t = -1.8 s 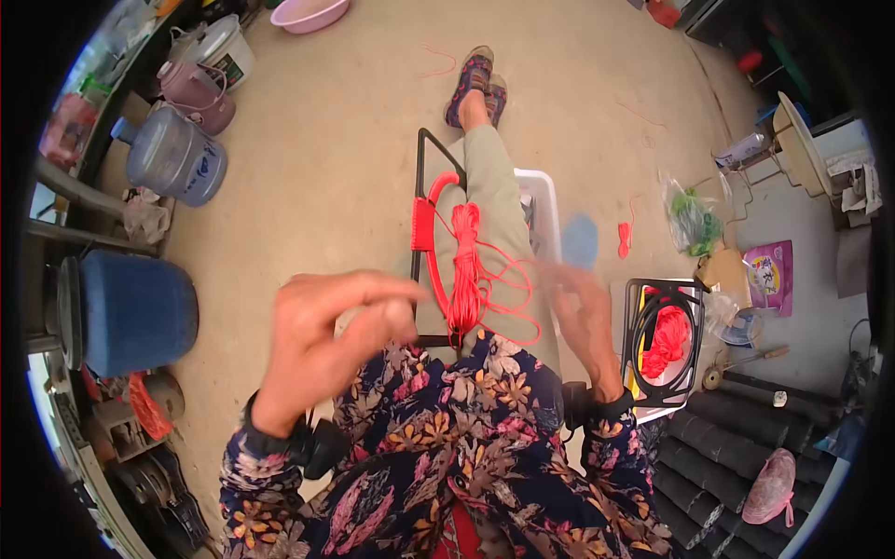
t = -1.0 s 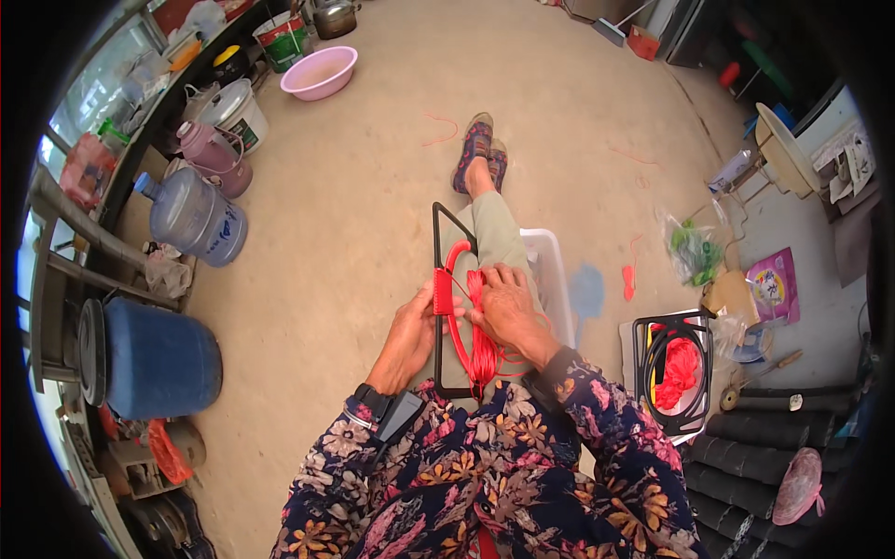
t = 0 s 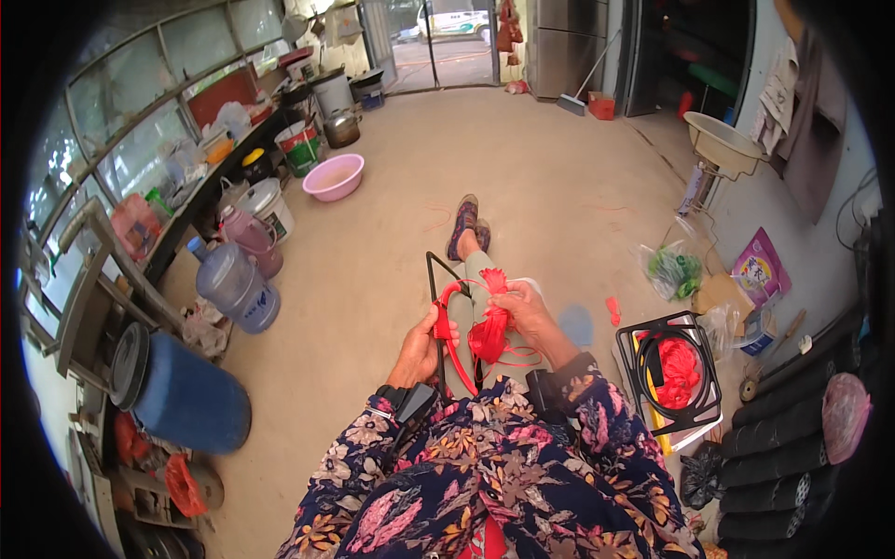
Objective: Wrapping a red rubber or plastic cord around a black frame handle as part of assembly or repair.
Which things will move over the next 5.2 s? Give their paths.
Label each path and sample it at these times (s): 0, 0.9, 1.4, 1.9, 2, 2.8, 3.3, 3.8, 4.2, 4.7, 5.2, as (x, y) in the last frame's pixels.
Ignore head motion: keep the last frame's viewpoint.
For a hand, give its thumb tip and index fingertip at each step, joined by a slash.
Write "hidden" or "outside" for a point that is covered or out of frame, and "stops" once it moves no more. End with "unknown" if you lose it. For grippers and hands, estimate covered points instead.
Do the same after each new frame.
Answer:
black frame with red-wrapped ring: (443, 324) (410, 327) (422, 325) (427, 328) (421, 329) (425, 310) (428, 312) (412, 300) (411, 308) stops
large bundle of red cord: (494, 314) (522, 294) (572, 321) (511, 307) (475, 305) (446, 259) (410, 257) (397, 227) (444, 240) (463, 294) (457, 300)
left hand: (430, 307)/(449, 317) (401, 321)/(428, 321) (408, 311)/(434, 315) (414, 315)/(438, 318) (408, 320)/(432, 320) (419, 312)/(443, 312) (425, 315)/(443, 310) (427, 300)/(423, 292) (406, 298)/(412, 308) (396, 306)/(399, 305) (410, 306)/(412, 300)
right hand: (495, 299)/(502, 290) (536, 286)/(533, 286) (572, 310)/(567, 318) (506, 319)/(503, 316) (465, 320)/(464, 323) (459, 278)/(470, 289) (451, 281)/(462, 286) (441, 252)/(451, 259) (454, 262)/(457, 268) (459, 321)/(464, 326) (466, 331)/(461, 322)

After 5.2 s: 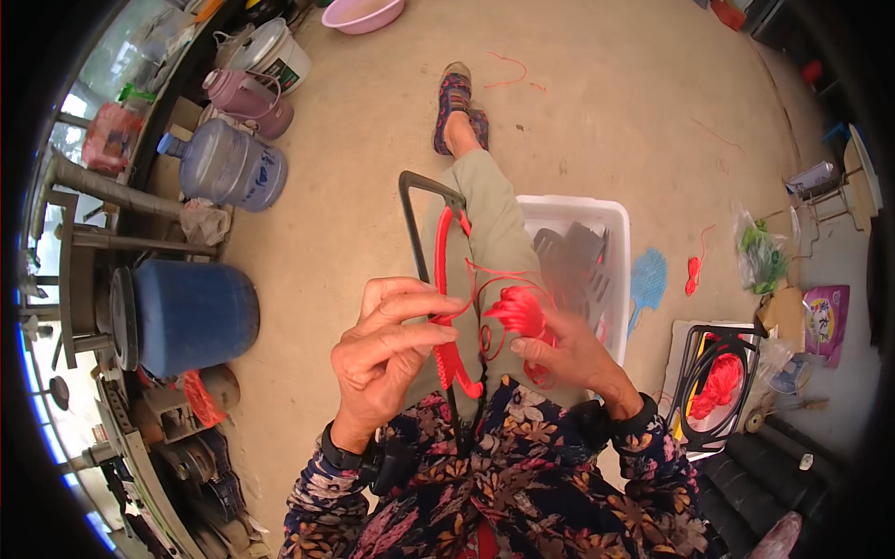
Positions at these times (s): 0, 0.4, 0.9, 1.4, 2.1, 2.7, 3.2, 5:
large bundle of red cord: (523, 319) (567, 297) (474, 267) (528, 228) (415, 250) (396, 218) (449, 247) (620, 323)
left hand: (437, 340)/(442, 325) (402, 303)/(411, 292) (427, 304)/(435, 293) (409, 299)/(418, 289) (399, 261)/(411, 237) (339, 253)/(363, 213) (422, 299)/(421, 274) (462, 313)/(488, 294)
right hand: (522, 340)/(517, 303) (560, 297)/(555, 276) (485, 283)/(490, 266) (525, 233)/(535, 216) (456, 269)/(460, 238) (502, 341)/(500, 342) (474, 327)/(468, 297) (596, 311)/(591, 290)

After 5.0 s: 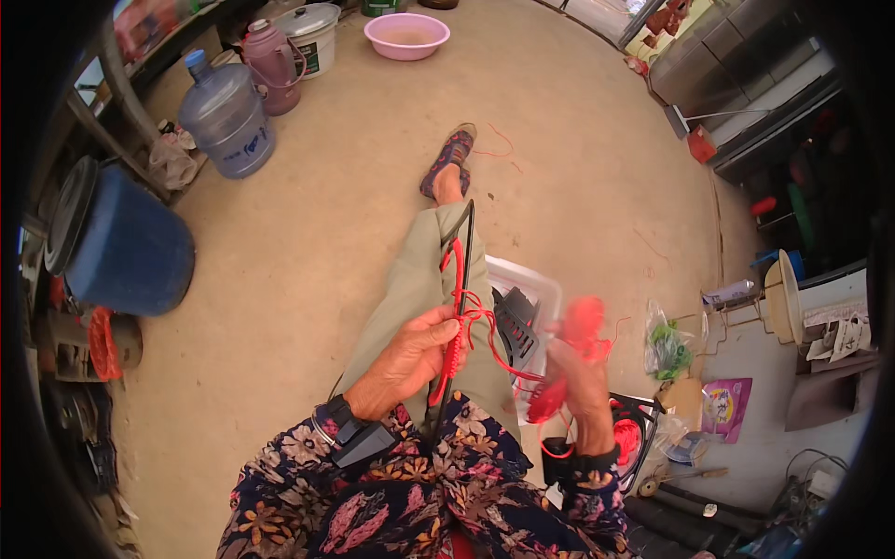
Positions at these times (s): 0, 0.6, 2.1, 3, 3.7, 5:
black frame with red-wrapped ring: (457, 321) (459, 321) (485, 325) (495, 332) stops
large bundle of red cord: (571, 355) (512, 328) (661, 360) (535, 365) (558, 361) (546, 361)
left hand: (455, 322)/(471, 315) (456, 320)/(470, 313) (470, 306)/(494, 316) (481, 322)/(501, 325) (488, 326)/(514, 328) (481, 321)/(505, 326)
right hand: (556, 343)/(551, 329) (495, 318)/(488, 311) (649, 354)/(653, 358) (527, 350)/(529, 360) (561, 345)/(567, 364) (548, 355)/(553, 366)

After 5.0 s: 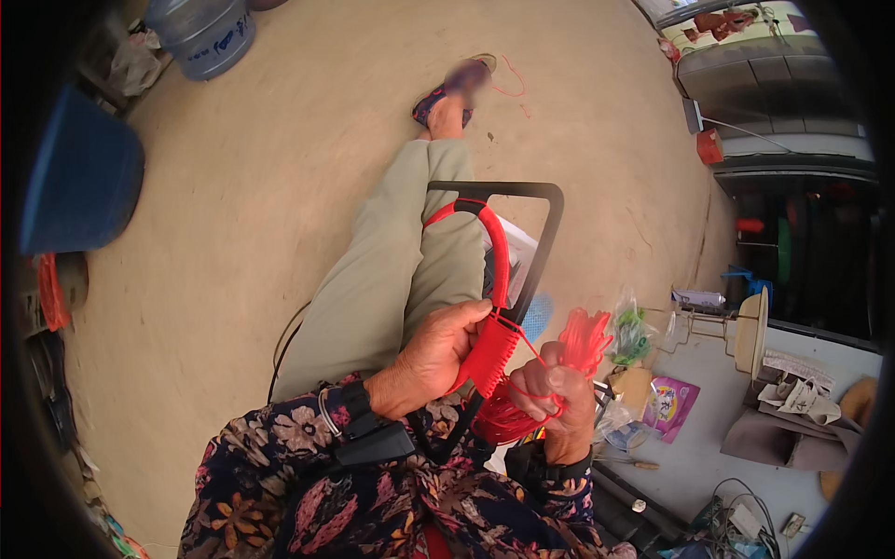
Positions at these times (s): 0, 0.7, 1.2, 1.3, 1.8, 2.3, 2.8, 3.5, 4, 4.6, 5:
black frame with red-wrapped ring: (499, 327) (497, 325) (493, 317) (489, 315) (475, 310) (454, 299) stops
large bundle of red cord: (551, 375) (536, 367) (562, 386) (559, 387) (556, 372) (563, 320) (566, 324) (590, 318) (566, 335) (580, 333) (437, 291)
left hand: (480, 304)/(504, 313) (507, 336)/(523, 322) (490, 310)/(508, 321) (484, 307)/(501, 320) (465, 311)/(480, 320) (462, 315)/(460, 289) (479, 335)/(475, 313) (478, 292)/(468, 288) (462, 287)/(454, 286) (430, 248)/(432, 256) (394, 258)/(396, 262)
right hand: (556, 371)/(555, 379) (519, 359)/(527, 374) (547, 386)/(551, 392) (541, 388)/(544, 393) (544, 366)/(537, 374) (551, 316)/(538, 324) (550, 323)/(538, 329) (592, 305)/(573, 313) (615, 320)/(605, 327) (589, 320)/(576, 324) (430, 307)/(434, 289)

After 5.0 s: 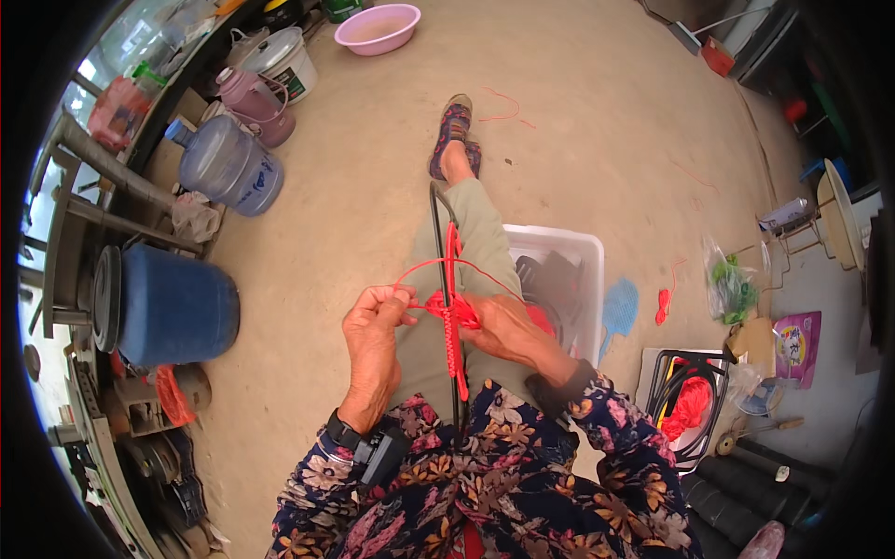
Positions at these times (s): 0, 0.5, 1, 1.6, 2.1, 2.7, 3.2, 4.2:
black frame with red-wrapped ring: (449, 310) (449, 310) (449, 310) (449, 310) (449, 310) (480, 313) (515, 315) (497, 309)
large bundle of red cord: (468, 312) (443, 301) (398, 288) (547, 266) (699, 302) (522, 319) (577, 317) (606, 299)
left hand: (400, 293)/(405, 296) (422, 298)/(422, 300) (389, 287)/(386, 291) (390, 290)/(392, 300) (430, 311)/(444, 310) (467, 302)/(487, 303) (501, 309)/(524, 306) (511, 321)/(544, 321)
right hand: (466, 327)/(466, 312) (432, 328)/(437, 313) (445, 305)/(443, 282) (593, 225)/(569, 232) (689, 312)/(694, 307) (502, 331)/(505, 318) (569, 317)/(579, 333) (598, 283)/(608, 306)

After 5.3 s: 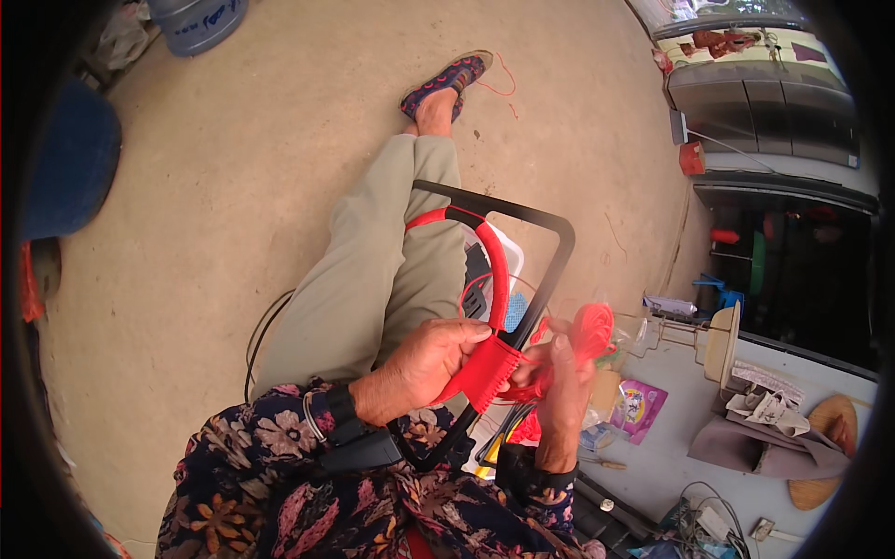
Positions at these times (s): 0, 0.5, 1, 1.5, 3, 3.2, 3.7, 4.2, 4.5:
black frame with red-wrapped ring: (496, 347) (494, 350) (492, 355) (491, 360) (555, 368) (559, 366) (555, 391) stops
large bundle of red cord: (576, 347) (560, 351) (558, 370) (553, 374) (508, 355) (506, 355) (522, 323) (539, 253) (620, 318)
left hand: (482, 324)/(509, 334) (482, 329)/(505, 333) (475, 337)/(498, 347) (469, 338)/(489, 346) (450, 330)/(445, 333) (447, 328)/(447, 327) (407, 298)/(424, 282) (569, 317)/(566, 266) (639, 341)/(640, 292)
right hand: (567, 338)/(553, 341) (519, 347)/(526, 353) (510, 362)/(518, 376) (502, 360)/(508, 375) (488, 362)/(480, 373) (484, 368)/(474, 370) (508, 322)/(513, 298) (514, 293)/(600, 213) (515, 362)/(575, 249)

